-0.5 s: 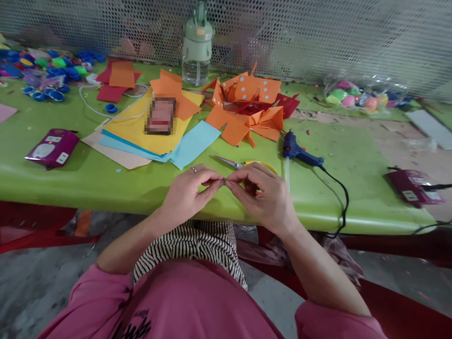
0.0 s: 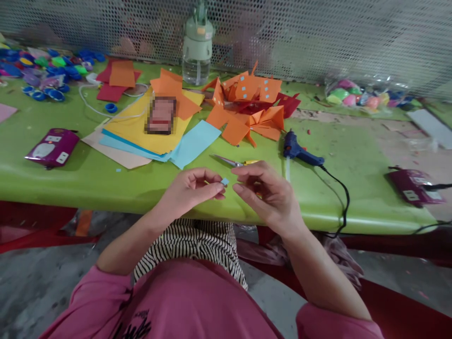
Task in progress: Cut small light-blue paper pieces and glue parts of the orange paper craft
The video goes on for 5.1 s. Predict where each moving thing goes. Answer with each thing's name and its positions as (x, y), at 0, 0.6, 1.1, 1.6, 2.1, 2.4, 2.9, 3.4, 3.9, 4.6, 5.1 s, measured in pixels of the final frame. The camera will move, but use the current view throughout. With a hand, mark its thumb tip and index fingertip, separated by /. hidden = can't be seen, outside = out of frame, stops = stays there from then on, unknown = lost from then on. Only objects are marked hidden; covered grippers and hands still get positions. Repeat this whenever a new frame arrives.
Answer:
small light-blue paper piece: (225, 182) (227, 188) (235, 179) (228, 186) (222, 181) (221, 191) (220, 186) (221, 188) (222, 192) (224, 189) (224, 187)
left hand: (226, 187)/(221, 184) (226, 192)/(223, 192) (217, 176)/(214, 178) (228, 186)/(222, 192) (222, 177)/(214, 180) (221, 188)/(216, 189) (221, 188)/(215, 187) (216, 191)/(216, 193) (218, 195)/(217, 197) (218, 191)/(221, 189) (220, 188)/(220, 191)
right hand: (233, 185)/(229, 175) (227, 190)/(227, 186) (239, 179)/(237, 184) (230, 187)/(231, 189) (225, 184)/(227, 189) (232, 188)/(222, 189) (226, 187)/(221, 188) (223, 188)/(228, 191) (223, 192)/(229, 194) stops

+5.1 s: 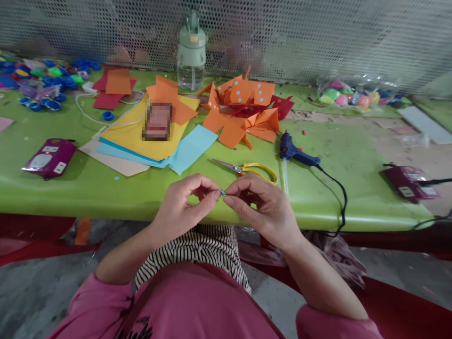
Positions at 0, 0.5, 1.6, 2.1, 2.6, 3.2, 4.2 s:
small light-blue paper piece: (222, 192) (224, 198) (200, 152) (199, 153) (201, 155) (205, 173) (192, 155)
scissors with red and yellow handles: (244, 170) (244, 170) (240, 200) (239, 204) (240, 206) (264, 204) (232, 212)
left hand: (219, 192)/(218, 196) (217, 198)/(218, 201) (199, 151)/(198, 156) (198, 152)/(198, 157) (199, 154)/(195, 163) (205, 170)/(202, 176) (192, 155)/(187, 165)
right hand: (222, 197)/(226, 197) (225, 198)/(228, 202) (275, 217)/(224, 211) (256, 216)/(224, 216) (250, 211)/(226, 219) (257, 225)/(245, 207) (252, 236)/(225, 228)

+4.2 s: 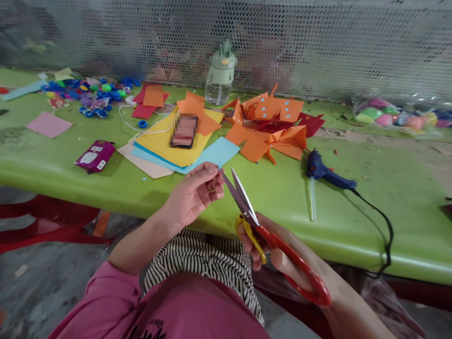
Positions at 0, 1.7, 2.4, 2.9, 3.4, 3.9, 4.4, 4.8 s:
small light-blue paper piece: (220, 168) (220, 168) (220, 169) (239, 196) (246, 198) (255, 201) (252, 197) (248, 203)
scissors with red and yellow handles: (256, 228) hidden (254, 230) (285, 215) (290, 204) (297, 192) (299, 198) (268, 208)
left hand: (220, 168)/(213, 176) (218, 169)/(216, 176) (219, 170)/(216, 176) (236, 195)/(232, 200) (238, 211)/(238, 216) (253, 210)/(250, 202) (246, 197)/(243, 196) (236, 200)/(242, 201)

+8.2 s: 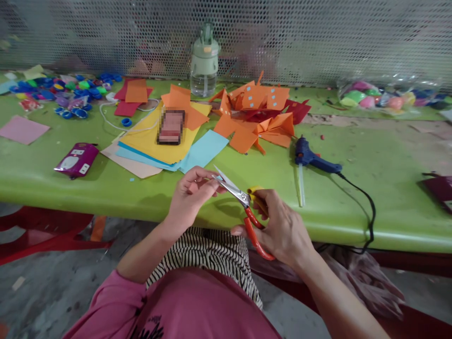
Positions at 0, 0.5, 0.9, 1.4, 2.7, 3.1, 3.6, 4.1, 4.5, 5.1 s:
small light-blue paper piece: (220, 179) (221, 180) (220, 180) (220, 176) (236, 191) (238, 188) (238, 191) (239, 189) (224, 177) (215, 172)
scissors with red and yellow handles: (249, 205) (249, 207) (249, 207) (267, 187) (290, 181) (290, 181) (290, 181) (290, 181) (282, 179) (255, 190)
left hand: (217, 179)/(214, 182) (219, 183)/(215, 182) (219, 181)/(215, 182) (221, 177)/(217, 181) (231, 196)/(232, 193) (235, 191)/(234, 187) (233, 194)/(237, 191) (237, 192)/(236, 191) (224, 176)/(219, 180) (216, 169)/(213, 174)
right hand: (232, 220)/(248, 196) (231, 225)/(248, 200) (231, 222)/(248, 202) (258, 194)/(271, 188) (238, 192)/(239, 197) (239, 189)/(237, 192) (244, 193)/(239, 196) (240, 191)/(239, 194) (282, 186)/(282, 175) (251, 203)/(259, 194)

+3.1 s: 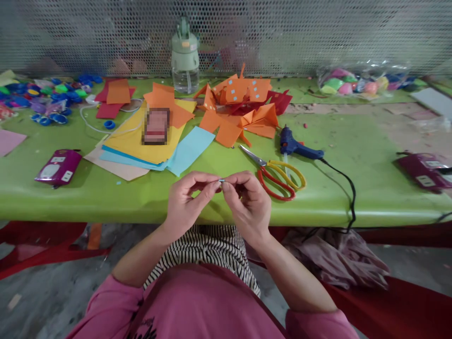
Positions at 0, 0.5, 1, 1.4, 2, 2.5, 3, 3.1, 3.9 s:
small light-blue paper piece: (222, 181) (223, 184) (224, 181) (208, 171) (199, 166) (198, 168) stops
scissors with red and yellow handles: (270, 169) (270, 169) (270, 169) (268, 168) (241, 181) (227, 195) stops
left hand: (218, 183)/(218, 180) (218, 187)/(222, 183) (221, 185)/(221, 183) (208, 170)/(205, 175) (199, 164)/(197, 169) (197, 166)/(196, 171) stops
right hand: (223, 181)/(222, 185) (229, 185)/(224, 188) (224, 183)/(224, 187) (269, 175)/(269, 165) (237, 194)/(246, 185) (213, 216)/(229, 191) (213, 212)/(231, 198) stops

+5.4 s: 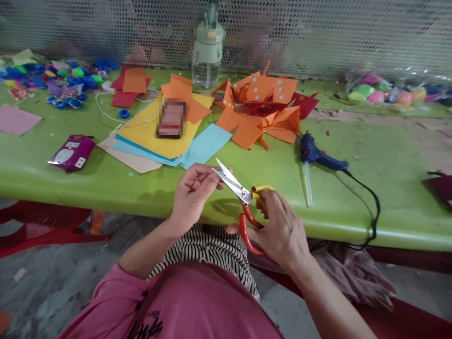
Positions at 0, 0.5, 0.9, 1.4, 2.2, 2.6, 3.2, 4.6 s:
small light-blue paper piece: (218, 174) (218, 176) (218, 176) (222, 175) hidden hidden hidden (231, 140)
scissors with red and yellow handles: (249, 202) (250, 203) (251, 204) (252, 202) (298, 178) (303, 177) stops
folded orange paper craft: (265, 127) (265, 127) (265, 127) (265, 127) (265, 127) (273, 125) (271, 140) (274, 135)
left hand: (220, 175)/(217, 176) (218, 180)/(216, 177) (219, 180)/(218, 177) (222, 178)/(220, 176) (231, 149)/(229, 150) (228, 142)/(226, 143) (228, 137)/(226, 139) (181, 143)/(181, 145)
right hand: (233, 213)/(251, 198) (236, 213)/(252, 201) (237, 212)/(253, 202) (241, 211)/(254, 206) (284, 177)/(310, 186) (257, 132)/(259, 124) (285, 147)/(276, 144) (237, 174)/(234, 174)

